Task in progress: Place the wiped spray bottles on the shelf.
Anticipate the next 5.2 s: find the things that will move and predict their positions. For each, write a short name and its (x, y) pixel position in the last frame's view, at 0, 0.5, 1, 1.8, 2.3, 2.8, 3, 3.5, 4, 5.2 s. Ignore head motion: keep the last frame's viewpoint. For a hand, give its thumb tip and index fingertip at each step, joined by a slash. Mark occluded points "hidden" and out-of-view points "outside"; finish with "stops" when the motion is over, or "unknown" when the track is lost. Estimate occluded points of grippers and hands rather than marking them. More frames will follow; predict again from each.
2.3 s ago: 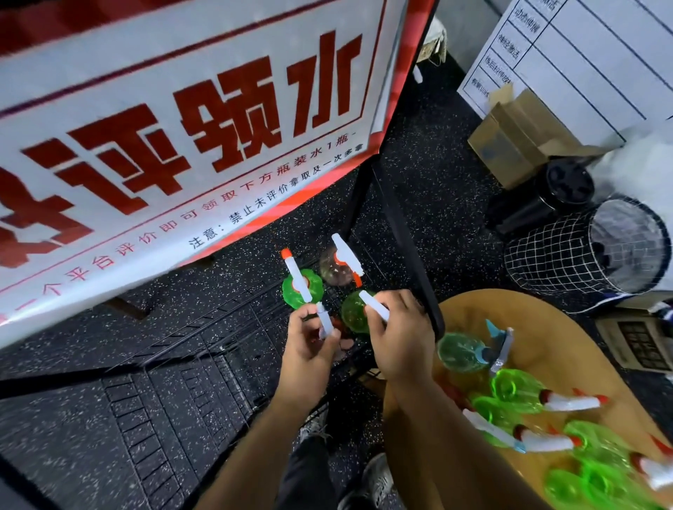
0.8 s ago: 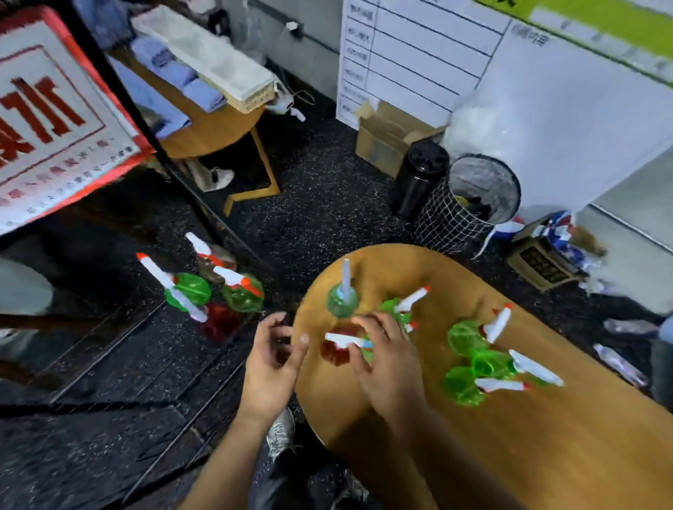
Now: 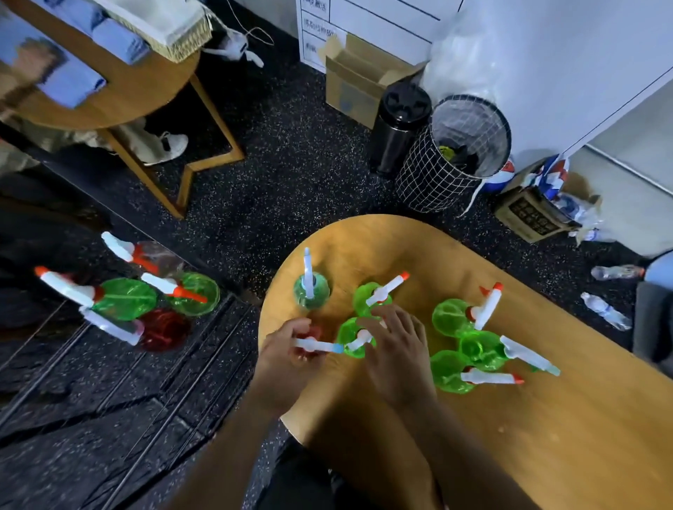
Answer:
red spray bottle with blue nozzle: (309, 343) (311, 342) (312, 351) (144, 415) (44, 375) (77, 334) (72, 332) (65, 333) (72, 336) (72, 336)
green spray bottle with orange nozzle: (356, 338) (355, 338) (360, 353) (214, 402) (115, 375) (119, 364) stops
left hand: (322, 361)/(310, 328) (326, 344)/(320, 325) (318, 355)/(319, 334) (112, 432)/(78, 411) outside (38, 339)/(10, 319) (38, 335)/(7, 315) (33, 336)/(2, 321) (48, 358)/(5, 339) (392, 301)/(381, 276)
right hand: (370, 354)/(361, 326) (363, 351)/(358, 334) (363, 359)/(359, 346) (157, 430)/(174, 402) (43, 383)/(49, 366) (56, 368)/(84, 362) (45, 366)/(77, 361) (39, 372)/(60, 356) (82, 382)/(103, 354) (460, 371)/(471, 343)

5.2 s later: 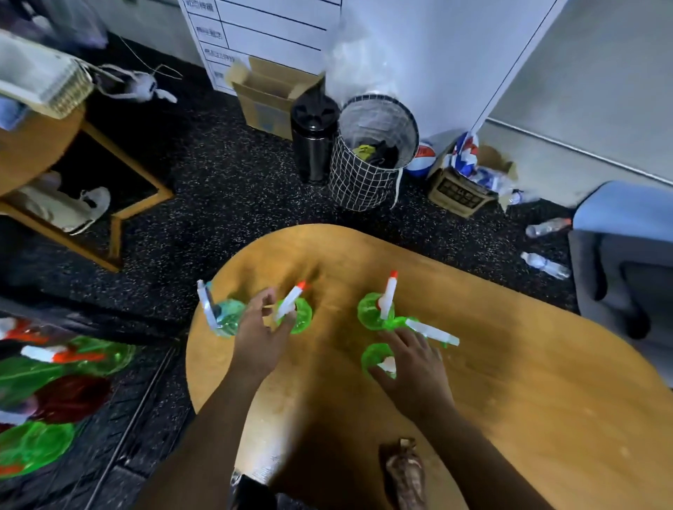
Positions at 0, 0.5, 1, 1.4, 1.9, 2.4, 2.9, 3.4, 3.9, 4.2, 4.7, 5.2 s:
green spray bottle with orange nozzle: (293, 312) (294, 312) (272, 347) (152, 398) outside outside outside outside outside stops
green spray bottle with orange nozzle: (380, 361) (380, 362) (334, 353) (217, 377) (23, 497) outside outside outside stops
left hand: (293, 313)/(277, 291) (299, 298)/(293, 283) (263, 338)/(259, 318) (104, 408)/(88, 386) outside outside outside outside outside outside (183, 332)/(165, 304) (229, 294)/(216, 278)
right hand: (367, 364)/(377, 334) (385, 364)/(375, 350) (335, 348)/(336, 343) (196, 383)/(194, 361) outside outside outside outside outside outside (236, 354)/(238, 337) (354, 328)/(360, 307)

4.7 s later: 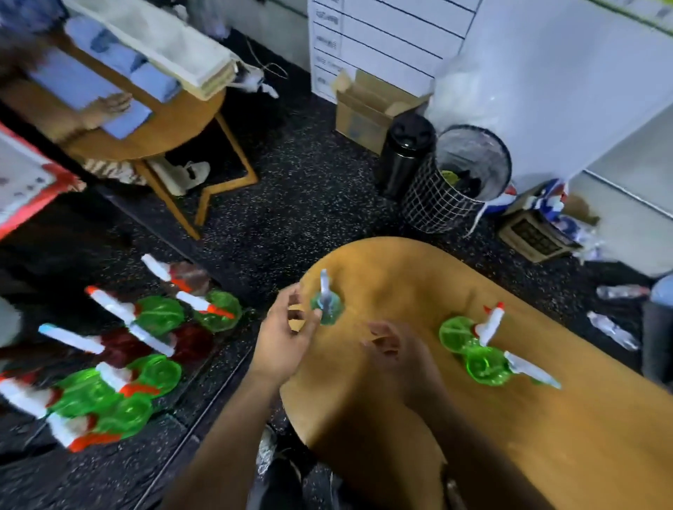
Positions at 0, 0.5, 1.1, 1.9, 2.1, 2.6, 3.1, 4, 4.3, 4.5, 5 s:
teal spray bottle: (326, 304) (329, 303) (436, 345) (380, 368) (311, 382) (90, 479) outside (28, 434) (15, 441) (21, 444) (21, 444)
green spray bottle with pale nozzle: (493, 365) (493, 365) (495, 362) (433, 378) (359, 372) (155, 448) (51, 503) (73, 468) stops
left hand: (317, 312)/(304, 284) (343, 287)/(331, 270) (459, 338)/(455, 314) (393, 366)/(390, 332) (313, 388)/(304, 354) (49, 507)/(19, 477) outside outside outside outside (220, 381)/(208, 350)
right hand: (360, 344)/(368, 329) (463, 347)/(472, 329) (506, 376)/(514, 350) (450, 367)/(445, 359) (373, 368)/(364, 351) (123, 455)/(112, 429) outside (4, 492)/(14, 469) (3, 500)/(20, 470) (24, 488)/(31, 463) (242, 376)/(246, 354)

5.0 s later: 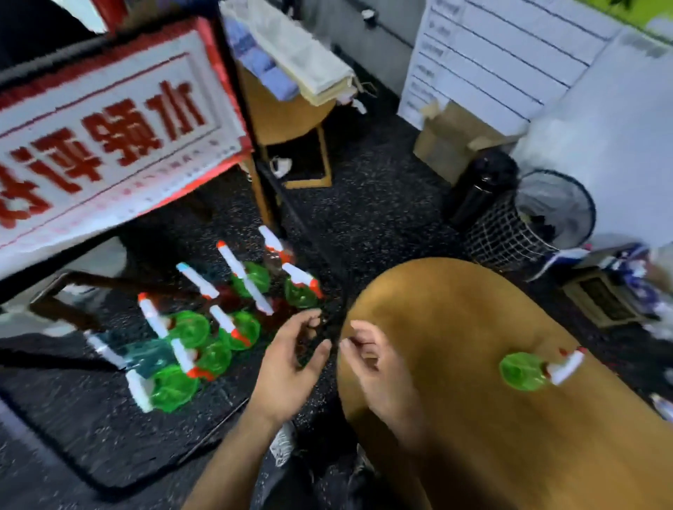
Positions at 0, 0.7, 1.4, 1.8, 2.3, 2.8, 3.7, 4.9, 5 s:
teal spray bottle: (142, 355) (142, 355) (142, 355) (142, 355) (142, 355) (142, 355) (142, 355) (128, 355) (129, 355)
green spray bottle with orange trigger: (529, 371) (529, 371) (503, 363) (422, 342) (277, 366) (231, 373) (244, 367) (251, 370) (251, 370)
left hand: (329, 342)/(323, 314) (509, 351)/(513, 330) (433, 334)/(435, 313) (326, 352)/(325, 330) (167, 378)/(160, 357) (130, 397)/(119, 375) (156, 365)/(145, 347) (112, 350)/(99, 348) (112, 353)/(104, 351)
right hand: (343, 343)/(348, 326) (568, 373)/(584, 366) (527, 355)/(527, 365) (434, 340)/(436, 338) (273, 367)/(274, 364) (214, 382)/(218, 376) (218, 368)/(222, 367) (127, 326)/(154, 305) (129, 327)/(157, 312)

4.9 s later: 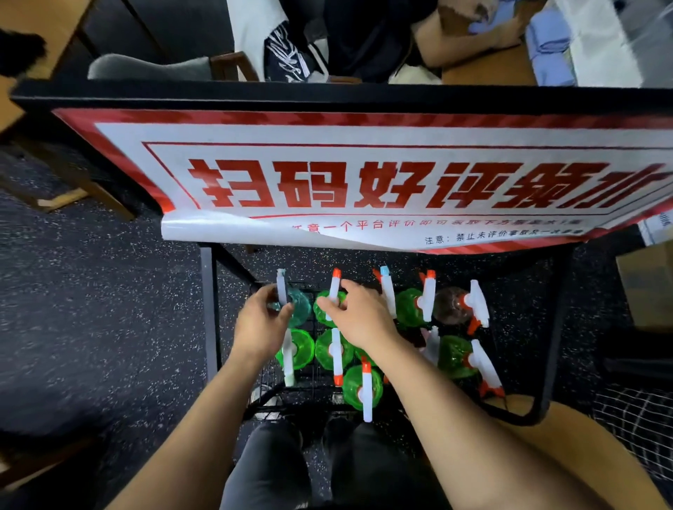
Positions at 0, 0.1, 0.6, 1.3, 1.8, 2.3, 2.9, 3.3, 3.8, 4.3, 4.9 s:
left hand: (292, 301)/(280, 286) (289, 303)/(282, 291) (293, 302)/(278, 287) (336, 294)/(317, 268) (338, 297)/(333, 285) (336, 286)/(323, 262) (410, 300)/(406, 275) (431, 312)/(439, 290) (429, 308)/(434, 287) (430, 306)/(430, 281) (432, 306)/(434, 282)
right hand: (318, 294)/(339, 281) (317, 293)/(336, 287) (324, 293)/(337, 297) (386, 289)/(400, 274) (386, 291)/(392, 303) (430, 283)/(446, 275) (472, 289)/(487, 279) (475, 300)/(470, 307) (453, 297)/(473, 278) (470, 320)/(486, 322) (468, 296)/(479, 306)

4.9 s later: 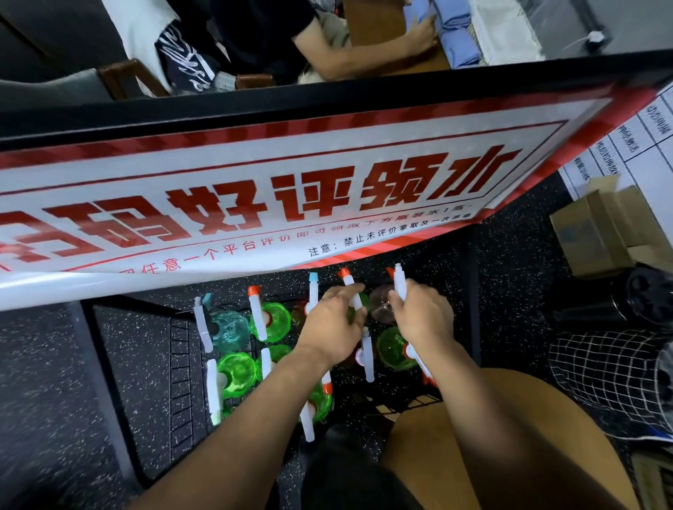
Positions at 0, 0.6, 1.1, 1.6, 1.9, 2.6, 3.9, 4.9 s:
dark red spray bottle with grey head: (363, 356) (363, 356) (363, 356) (363, 356) (363, 356) (367, 363) (373, 347) (365, 335)
olive green spray bottle: (397, 348) (397, 348) (397, 348) (407, 358) (409, 364) (406, 376) (407, 345) (404, 344)
left hand: (358, 306)/(359, 279) (367, 308)/(362, 279) (371, 317)/(363, 287) (371, 336)/(366, 303) (369, 351)/(372, 319) (365, 372)/(386, 340) (372, 342)/(375, 357) (372, 334)/(376, 343)
right hand: (396, 288)/(409, 295) (394, 288)/(408, 292) (399, 296)/(417, 294) (416, 357)/(447, 334) (418, 366)/(426, 366) (415, 374)/(416, 362) (414, 345)/(418, 342) (412, 343)/(417, 341)

